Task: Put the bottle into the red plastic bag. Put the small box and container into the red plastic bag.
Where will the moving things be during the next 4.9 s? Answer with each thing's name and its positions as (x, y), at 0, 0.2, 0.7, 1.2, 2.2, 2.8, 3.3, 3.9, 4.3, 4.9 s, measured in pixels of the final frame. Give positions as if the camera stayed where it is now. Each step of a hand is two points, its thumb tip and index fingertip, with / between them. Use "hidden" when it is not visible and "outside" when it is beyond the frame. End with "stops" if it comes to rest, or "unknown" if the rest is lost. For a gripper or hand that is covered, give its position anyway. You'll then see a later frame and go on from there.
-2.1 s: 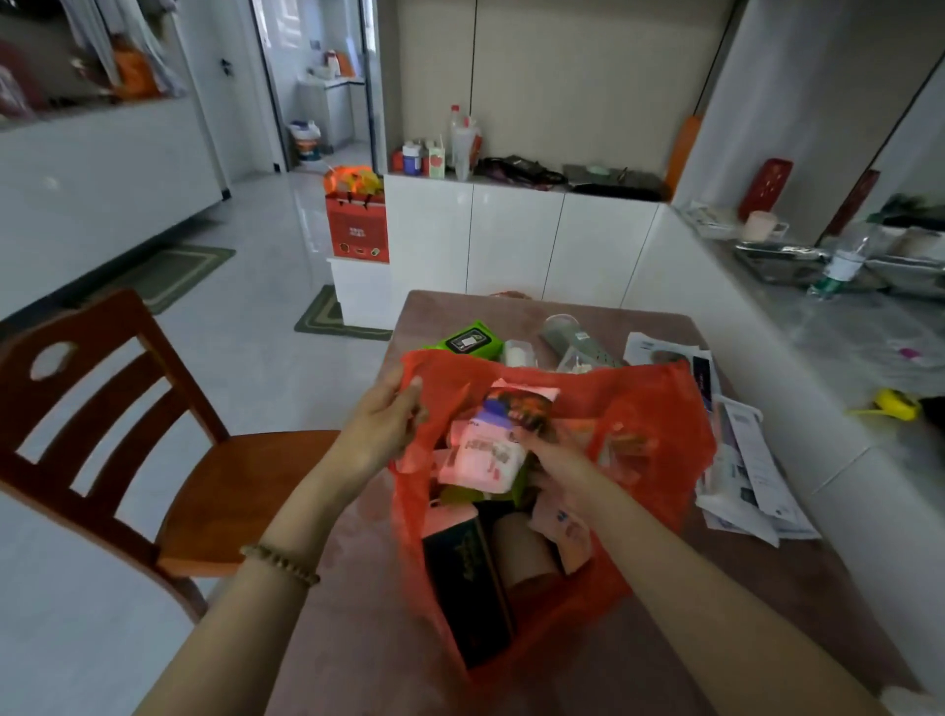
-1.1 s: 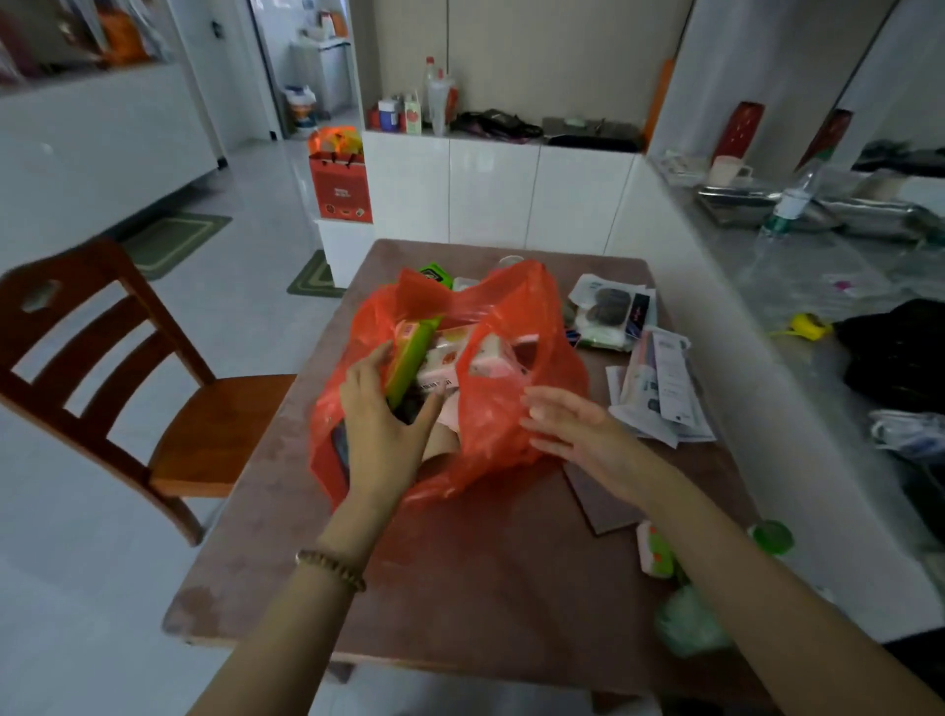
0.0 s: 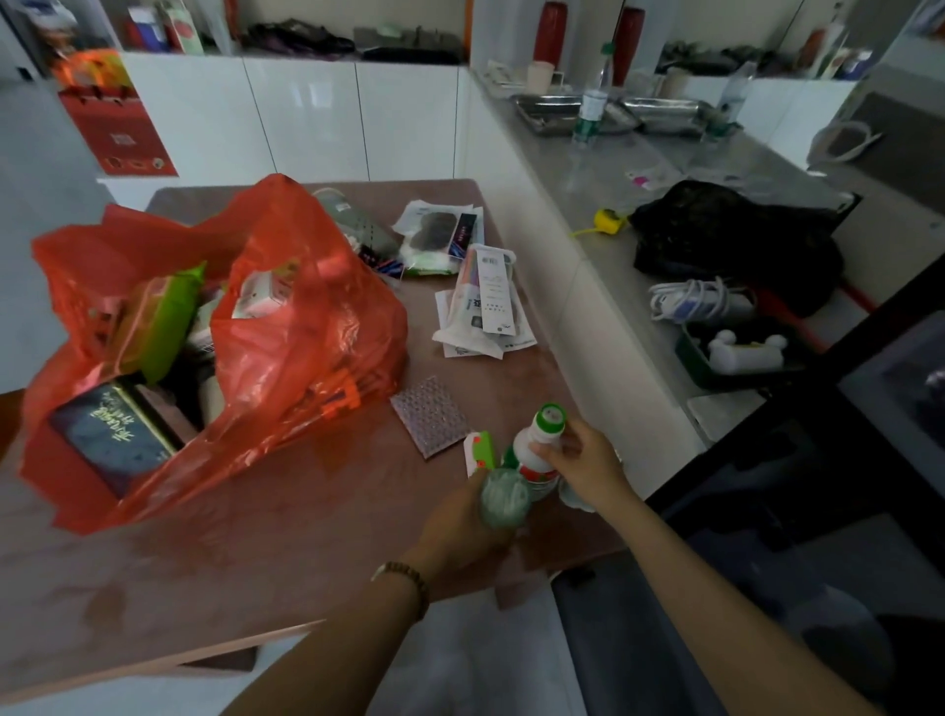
red plastic bag: (222, 354) (222, 354) (222, 354) (213, 341) (251, 359) (229, 353) stops
white bottle with green cap: (534, 455) (527, 443) (190, 375) (147, 352) (190, 335) (160, 337) stops
pale green wrapped roll: (505, 497) (460, 452) (169, 317) (119, 285) (183, 395) stops
small green and white box: (480, 452) (480, 452) (480, 452) (480, 452) (480, 452) (480, 452) (480, 452) (484, 450) (512, 451) (460, 427)
clear round swab container: (576, 496) (576, 496) (576, 496) (576, 496) (576, 496) (576, 496) (576, 496) (584, 475) (580, 469) (484, 395)
left hand: (521, 528)/(500, 468) (484, 490)/(465, 429) (134, 298)/(167, 279) (51, 262)/outside (89, 341)/(74, 339) (129, 319)/(55, 288) (467, 445)/(449, 415) (498, 458)/(480, 444) (522, 454)/(505, 465) (420, 391)/(438, 414)
right hand: (532, 446)/(542, 417) (523, 428)/(531, 399) (166, 291)/(159, 301) (117, 255)/(133, 280) (170, 278)/(208, 274) (245, 309)/(256, 297) (550, 413)/(569, 383) (555, 499)/(586, 463) (547, 487)/(578, 459) (469, 389)/(464, 388)

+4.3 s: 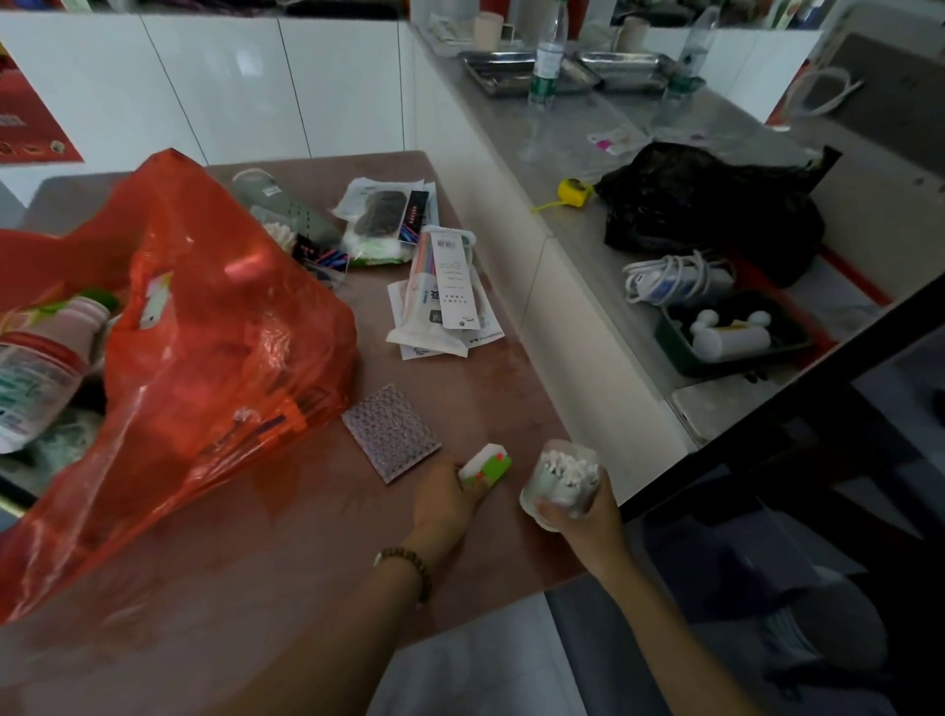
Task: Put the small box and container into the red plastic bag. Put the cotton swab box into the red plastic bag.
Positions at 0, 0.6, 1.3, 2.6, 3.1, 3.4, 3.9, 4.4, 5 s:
red plastic bag: (170, 369) (170, 369) (170, 369) (231, 396) (259, 402) (285, 382) stops
small green and white box: (484, 468) (422, 448) (414, 439) (44, 296) hidden hidden hidden hidden hidden
clear round swab container: (561, 483) (449, 407) (422, 396) (104, 281) (66, 271) (66, 271) (66, 271) hidden hidden
lint roller with clear cover: (151, 223) (151, 223) (151, 223) (151, 223) (151, 223) (151, 223) (151, 223) (193, 246) (162, 221)
clear bag of cotton swabs: hidden hidden hidden (176, 201) (176, 201) (176, 201) (176, 201) (259, 251) (263, 231)
left hand: (496, 470)/(477, 483) (372, 411)/(397, 433) (388, 383)/(396, 399) outside outside outside (29, 163)/(42, 186) (196, 239)/(191, 260) (165, 211)/(166, 235)
right hand: (526, 507)/(558, 469) (429, 404)/(425, 400) (399, 386)/(394, 393) (11, 246)/(82, 273) (54, 217)/(65, 230) outside (121, 153)/(145, 171) (235, 237)/(263, 213) (244, 209)/(257, 221)

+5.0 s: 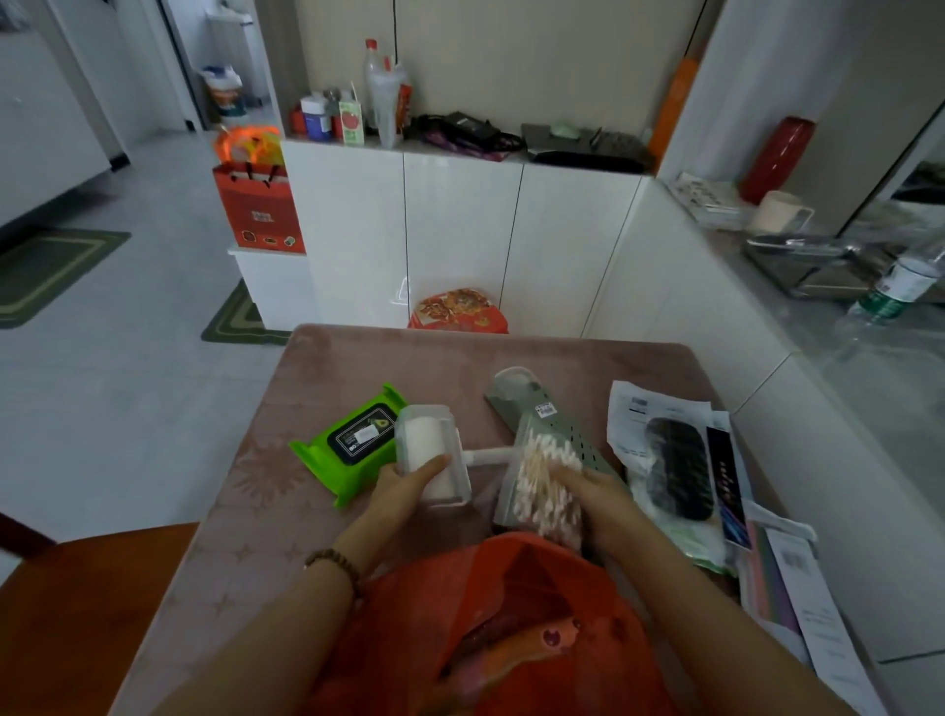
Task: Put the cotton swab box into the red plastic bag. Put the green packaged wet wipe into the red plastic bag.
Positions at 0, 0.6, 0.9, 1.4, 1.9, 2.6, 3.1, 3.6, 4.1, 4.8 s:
red plastic bag: (495, 635) (495, 635) (495, 635) (449, 693) (446, 687) (441, 683) (451, 683) (460, 629) stops
lint roller with clear cover: (433, 455) (407, 427) (367, 662) outside outside outside outside outside stops
clear bag of cotton swabs: (542, 484) (545, 388) (587, 539) outside outside outside outside outside stops
green wet wipe pack with black lid: (354, 441) (354, 441) (354, 441) (354, 441) (354, 441) (354, 441) (354, 441) (354, 441) (358, 443) (384, 392)
left hand: (449, 458)/(431, 471) (400, 397)/(407, 413) (296, 687)/(409, 584) outside outside outside outside (214, 504)/(217, 512) (326, 426)/(332, 443) (360, 385)/(388, 393)
right hand: (544, 472)/(544, 477) (509, 354)/(567, 356) (497, 602)/(452, 544) outside outside outside outside (418, 463)/(418, 450) (391, 432)/(406, 446) (382, 399)/(390, 386)

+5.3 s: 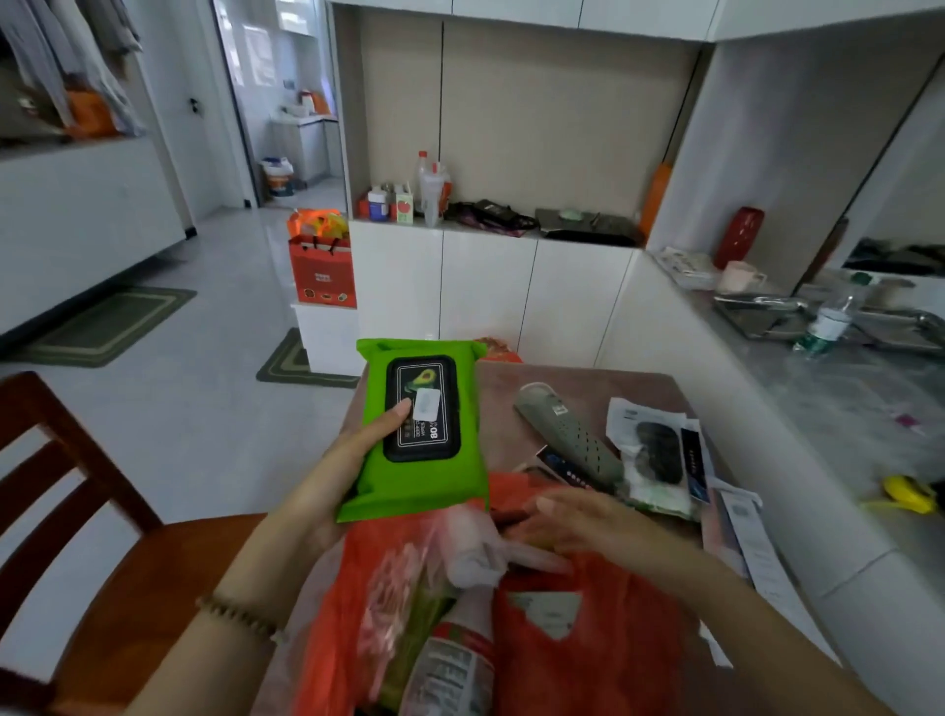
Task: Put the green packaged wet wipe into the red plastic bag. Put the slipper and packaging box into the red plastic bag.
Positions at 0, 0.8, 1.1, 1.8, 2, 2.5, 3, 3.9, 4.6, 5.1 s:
red plastic bag: (495, 613) (471, 637) (502, 654) (484, 646) (496, 637) (489, 599) stops
green wet wipe pack with black lid: (419, 425) (450, 605) (473, 619) (608, 603) (632, 624) stops
stack of packets with black eye mask: (659, 455) (659, 455) (659, 455) (659, 455) (659, 455) (659, 455) (659, 455) (656, 459) (665, 421) (668, 406)
left hand: (413, 403)/(428, 396) (451, 576)/(472, 591) (480, 605)/(493, 611) (590, 575)/(587, 581) (555, 519)/(556, 531) (559, 419)/(559, 431) (569, 429)/(552, 453) (641, 430)/(610, 434) (662, 407)/(646, 410) (664, 392)/(663, 399)
right hand: (535, 506)/(520, 515) outside/(633, 667) outside (717, 641)/(730, 673) (687, 609)/(684, 627) (723, 478)/(699, 514) (601, 502)/(605, 512) (678, 453)/(717, 463) (675, 409)/(680, 409) (686, 385)/(675, 396)

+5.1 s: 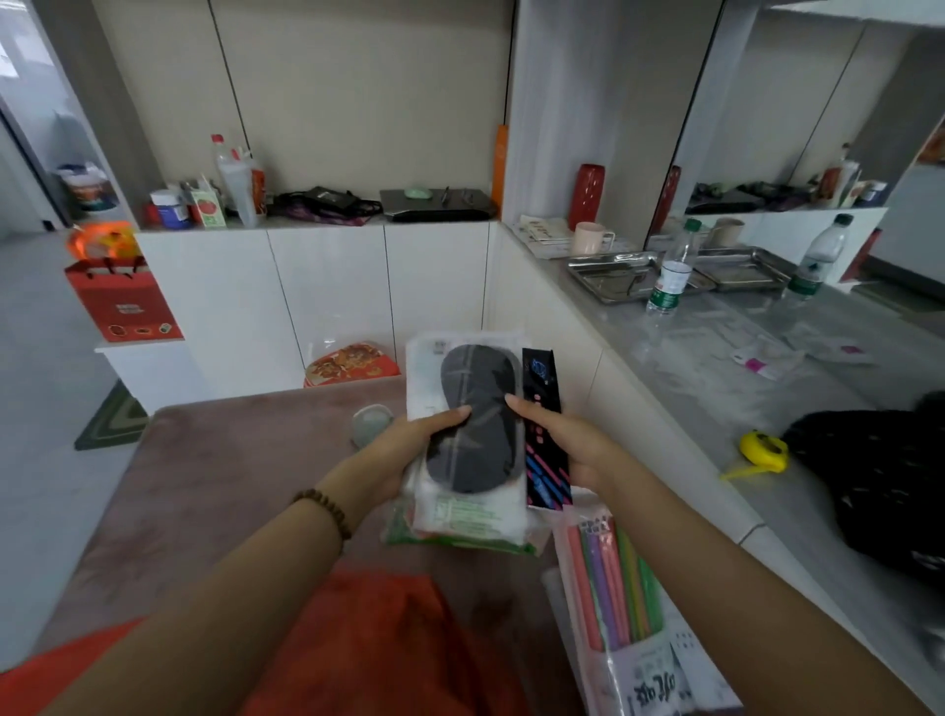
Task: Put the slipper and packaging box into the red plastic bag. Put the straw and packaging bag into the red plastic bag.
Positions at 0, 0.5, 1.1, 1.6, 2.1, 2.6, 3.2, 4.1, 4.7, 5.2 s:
red plastic bag: (310, 657) (310, 657) outside outside outside outside (265, 699) stops
stack of packets with black eye mask: (480, 435) (263, 591) hidden hidden outside outside stops
pack of colored straws with flat packets: (628, 613) (628, 613) (628, 613) (628, 613) (628, 613) (628, 613) (628, 613) (604, 647) (611, 651) (667, 602)
left hand: (473, 417)/(476, 425) (245, 552)/(283, 520) outside outside outside outside (559, 561)/(552, 574) (607, 631)/(572, 615) (589, 622)/(567, 606) (658, 569)/(653, 573)
right hand: (499, 403)/(499, 411) (329, 494)/(363, 458) outside unknown

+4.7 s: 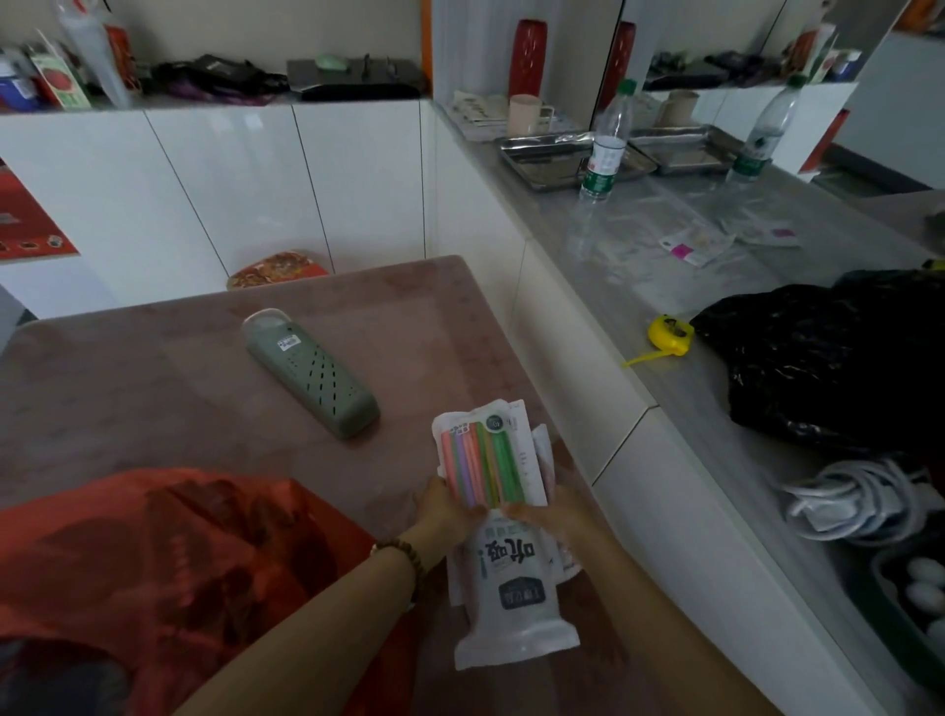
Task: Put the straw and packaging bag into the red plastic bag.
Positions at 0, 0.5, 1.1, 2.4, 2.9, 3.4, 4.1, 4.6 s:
red plastic bag: (177, 590) (177, 590) (177, 590) (202, 697) (209, 672) (215, 667) (233, 593) (260, 537)
pack of colored straws with flat packets: (502, 528) (521, 484) outside outside outside outside stops
left hand: (480, 504)/(463, 493) (508, 449)/(513, 453) outside outside outside outside unknown
right hand: (502, 511)/(518, 476) (532, 454)/(549, 385) (30, 648)/(78, 592) unknown

